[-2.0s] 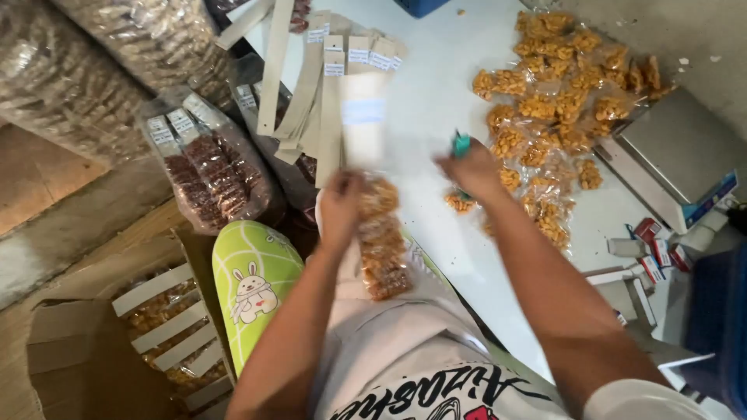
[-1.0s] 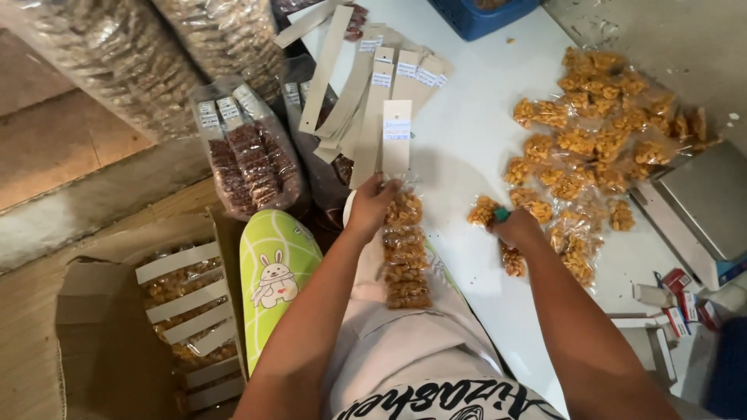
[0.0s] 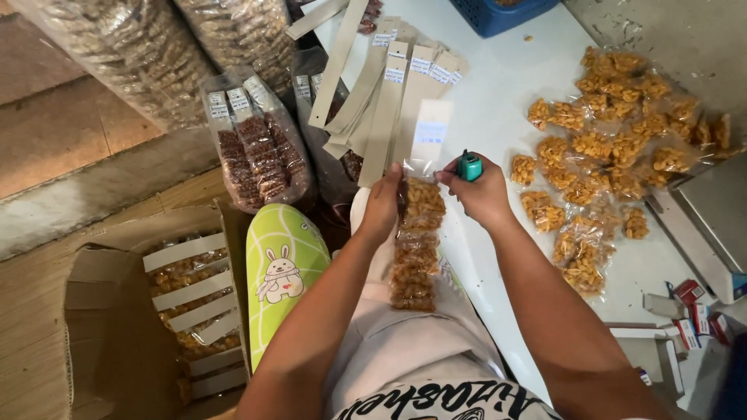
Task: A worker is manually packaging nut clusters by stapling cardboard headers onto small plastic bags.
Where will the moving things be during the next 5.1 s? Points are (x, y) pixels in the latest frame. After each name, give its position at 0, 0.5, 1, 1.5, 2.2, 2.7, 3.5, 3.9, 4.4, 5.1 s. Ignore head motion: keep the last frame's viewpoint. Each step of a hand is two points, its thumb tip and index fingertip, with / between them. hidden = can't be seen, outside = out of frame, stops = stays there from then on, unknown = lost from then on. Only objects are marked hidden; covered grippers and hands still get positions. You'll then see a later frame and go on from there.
green stapler: (469, 167) (460, 164) (503, 187) (452, 310) (437, 289) (415, 257) (450, 216) (556, 188) (472, 151) (458, 133)
cardboard strip with attached nut bags: (421, 210) (430, 215) (407, 193) (405, 204) (405, 206) (402, 205) (400, 212) (402, 205) (425, 203) (420, 217)
small bag of nut clusters: (423, 198) (439, 206) (409, 173) (402, 174) (404, 175) (402, 174) (402, 182) (408, 176) hidden hidden
left hand: (399, 167)/(411, 171) (428, 183)/(431, 159) (393, 152)/(389, 149) (398, 156)/(379, 160) (397, 161)/(380, 162) (397, 162)/(381, 163) (392, 171)/(379, 169) (397, 163)/(384, 154) (418, 150)/(431, 146) (428, 165)/(434, 137)
right hand: (439, 175)/(445, 172) (482, 108)/(466, 117) (491, 178)/(497, 171) (466, 317)/(429, 288) (443, 307)/(414, 275) (421, 273)/(405, 232) (442, 225)/(439, 201) (553, 199)/(567, 184) (445, 158)/(452, 153) (491, 91)/(459, 116)

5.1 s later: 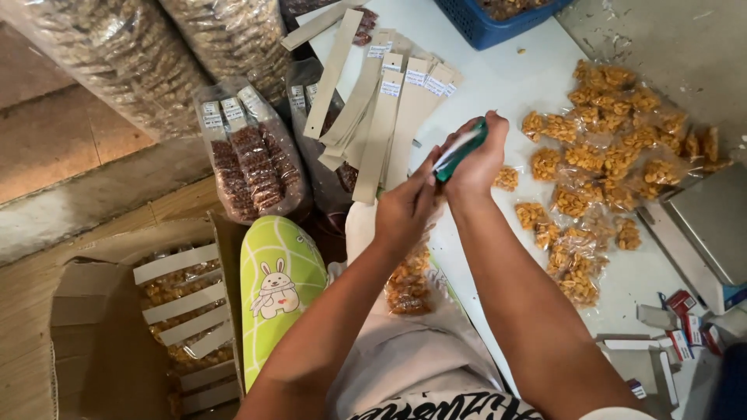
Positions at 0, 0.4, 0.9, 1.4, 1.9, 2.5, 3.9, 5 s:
green stapler: (460, 152) (508, 179) (547, 202) (576, 218) (597, 234) (517, 177) (505, 194) (561, 213)
cardboard strip with attached nut bags: (420, 233) (369, 248) (139, 358) (180, 318) hidden hidden hidden hidden
labelled cardboard header strip: (378, 134) (378, 134) (378, 134) (378, 134) (378, 134) (378, 155) (454, 111) (440, 171)
small bag of nut clusters: (433, 208) (351, 289) hidden hidden hidden hidden hidden hidden
small bag of nut clusters: (505, 178) (505, 178) (505, 178) (505, 178) (505, 178) (506, 167) (447, 230) (444, 254)
small bag of nut clusters: hidden hidden hidden hidden hidden hidden (550, 218) (519, 222)
left hand: (429, 183)/(436, 156) (328, 243)/(327, 239) (164, 353)/(161, 349) (247, 290)/(246, 291) (379, 188)/(367, 196) (351, 209)/(353, 202) (432, 218)/(434, 208) (434, 227)/(430, 210)

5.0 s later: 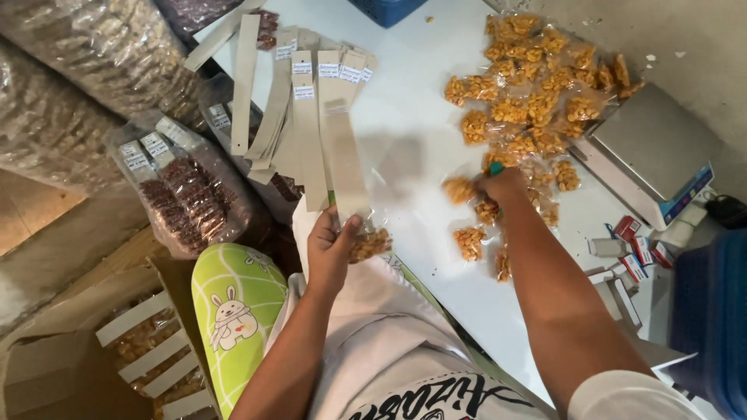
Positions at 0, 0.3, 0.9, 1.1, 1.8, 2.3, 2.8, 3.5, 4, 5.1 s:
green stapler: (495, 170) (461, 186) (403, 183) (401, 179) (402, 179) (474, 175) (399, 184) (397, 184) (547, 177) (421, 176)
labelled cardboard header strip: (345, 163) (316, 120) (350, 116) (356, 101) (411, 108) (336, 147) (348, 128) (433, 122) (334, 157) (370, 118)
small bag of nut clusters: (460, 189) (441, 213) (375, 222) (374, 221) (378, 230) (364, 239) hidden hidden hidden hidden
small bag of nut clusters: hidden (461, 176) (461, 176) (461, 176) (461, 176) (448, 176) (368, 235) (368, 244) (368, 249) hidden
small bag of nut clusters: hidden hidden hidden hidden hidden hidden (506, 199) (506, 199) (512, 193) (373, 225)
left hand: (356, 219)/(350, 203) (350, 215)/(352, 204) (357, 207)/(363, 211) (356, 209)/(359, 196) (363, 215)/(368, 210) (361, 215)/(357, 210) (352, 202)/(366, 216) (375, 221)/(375, 189) (353, 218)/(353, 214) (363, 208)/(360, 188)
right hand: (476, 188)/(491, 184) (450, 208)/(459, 200) (372, 200)/(379, 189) (372, 197)/(382, 183) (403, 145)/(399, 155) (460, 193)/(469, 186) (375, 203)/(378, 192) (413, 140)/(389, 163) (518, 188)/(533, 191) (405, 155)/(401, 167)

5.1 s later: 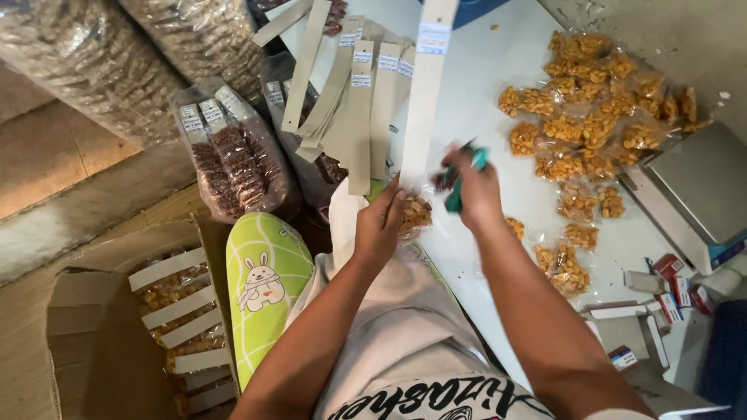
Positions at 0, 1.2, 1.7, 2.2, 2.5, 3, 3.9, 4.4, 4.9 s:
green stapler: (465, 175) (516, 222) (433, 197) (445, 185) (448, 182) (434, 183) (510, 219) (487, 214) (443, 185)
labelled cardboard header strip: (424, 111) (381, 174) (437, 157) (408, 151) (405, 149) (439, 166) (388, 179) (384, 179) (404, 177)
small bag of nut clusters: (414, 212) (403, 232) hidden hidden hidden hidden hidden hidden hidden
small bag of nut clusters: (514, 229) (504, 224) (419, 235) (416, 227) (411, 225) (406, 225) (398, 224) (395, 226) hidden
small bag of nut clusters: (509, 237) (509, 237) (509, 237) (509, 237) (509, 237) (509, 237) (482, 222) (462, 214) (404, 228)
left hand: (401, 197)/(401, 178) (391, 202)/(381, 211) (408, 200)/(417, 197) (403, 210)/(404, 196) (396, 206)/(397, 193) (414, 217)/(413, 181) (395, 203)/(386, 199) (391, 201)/(385, 198) (389, 198)/(394, 204)
right hand: (453, 151)/(446, 163) (502, 240)/(512, 238) (425, 211)/(423, 190) (415, 201)/(427, 195) (425, 189)/(432, 189) (458, 143)/(434, 163) (497, 242)/(508, 235) (475, 229)/(485, 223) (420, 206)/(423, 192)

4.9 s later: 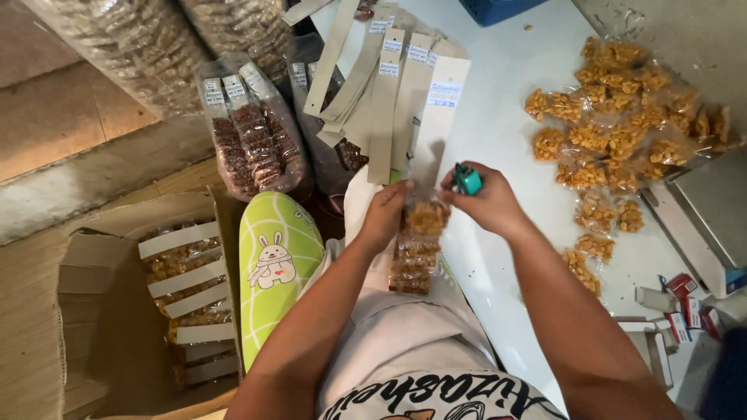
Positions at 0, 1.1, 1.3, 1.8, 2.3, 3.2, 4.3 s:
green stapler: (467, 178) (512, 196) (540, 230) (426, 206) (371, 197) (384, 191) (418, 198)
labelled cardboard header strip: (428, 167) (389, 162) (372, 169) (382, 184) stops
small bag of nut clusters: (426, 217) (402, 192) (389, 192) stops
left hand: (411, 187)/(415, 194) (392, 176)/(388, 173) (382, 175)/(373, 174) (414, 202)/(416, 192) (345, 205)/(358, 206) (369, 193)/(376, 204) (385, 200)/(391, 208)
right hand: (442, 198)/(446, 185) (490, 189)/(498, 190) (529, 212)/(530, 217) (422, 219)/(421, 196) (418, 163)/(408, 160) (400, 187)/(398, 176) (445, 177)/(450, 176)

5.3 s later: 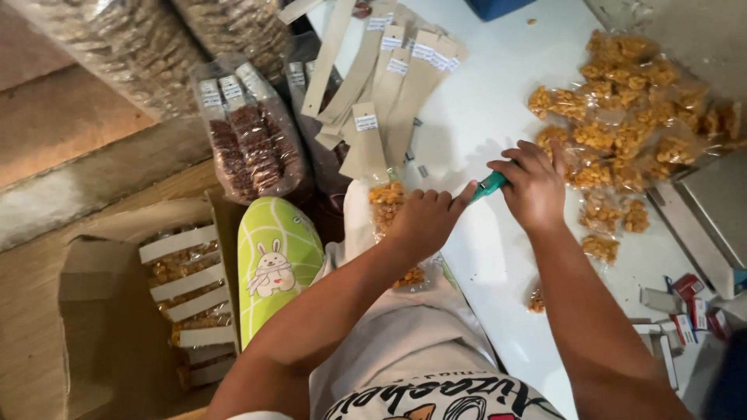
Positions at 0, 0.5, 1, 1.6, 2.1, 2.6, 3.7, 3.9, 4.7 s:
green stapler: (484, 187) (444, 180) (396, 188) (418, 226) (429, 228) (435, 194) (511, 214) (503, 206) (477, 172)
labelled cardboard header strip: (383, 190) (383, 190) (383, 190) (383, 190) (383, 190) (383, 190) (380, 178) (383, 179) (428, 178)
strip of staples: hidden hidden (433, 215) (405, 227) (394, 232) hidden hidden hidden hidden
left hand: (451, 216)/(470, 189) (410, 194)/(420, 190) (365, 198)/(368, 209) (401, 216)/(394, 231) (403, 217)/(400, 236) (420, 217)/(426, 195) (382, 179)/(379, 179) (386, 178)/(383, 179) (417, 185)/(418, 168)
right hand: (502, 172)/(491, 166) (479, 179)/(491, 149) (432, 224)/(436, 202) (408, 231)/(410, 219) (397, 238)/(398, 224) (461, 199)/(458, 193) (492, 223)/(520, 212) (495, 209)/(508, 203) (467, 149)/(460, 151)

